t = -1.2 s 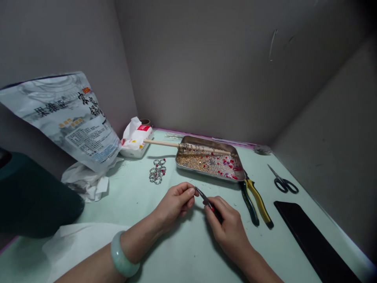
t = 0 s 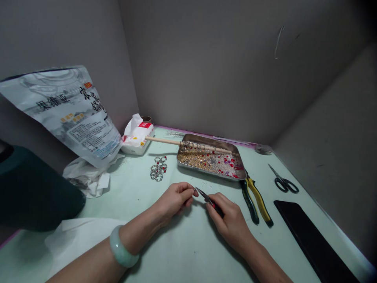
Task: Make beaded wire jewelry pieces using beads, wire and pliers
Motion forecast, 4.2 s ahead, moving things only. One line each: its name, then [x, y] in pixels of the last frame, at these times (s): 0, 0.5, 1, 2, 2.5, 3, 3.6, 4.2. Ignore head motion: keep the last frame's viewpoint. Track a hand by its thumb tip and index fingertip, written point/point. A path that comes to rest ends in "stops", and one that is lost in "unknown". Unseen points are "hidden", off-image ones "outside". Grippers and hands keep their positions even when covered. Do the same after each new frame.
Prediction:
small beaded wire ring: [195, 190] [194, 195] [198, 198] [195, 192] stops
left hand: [197, 190]/[198, 196] [194, 196]/[197, 203] [198, 199]/[199, 206] [196, 193]/[197, 200] [197, 193]/[198, 200] stops

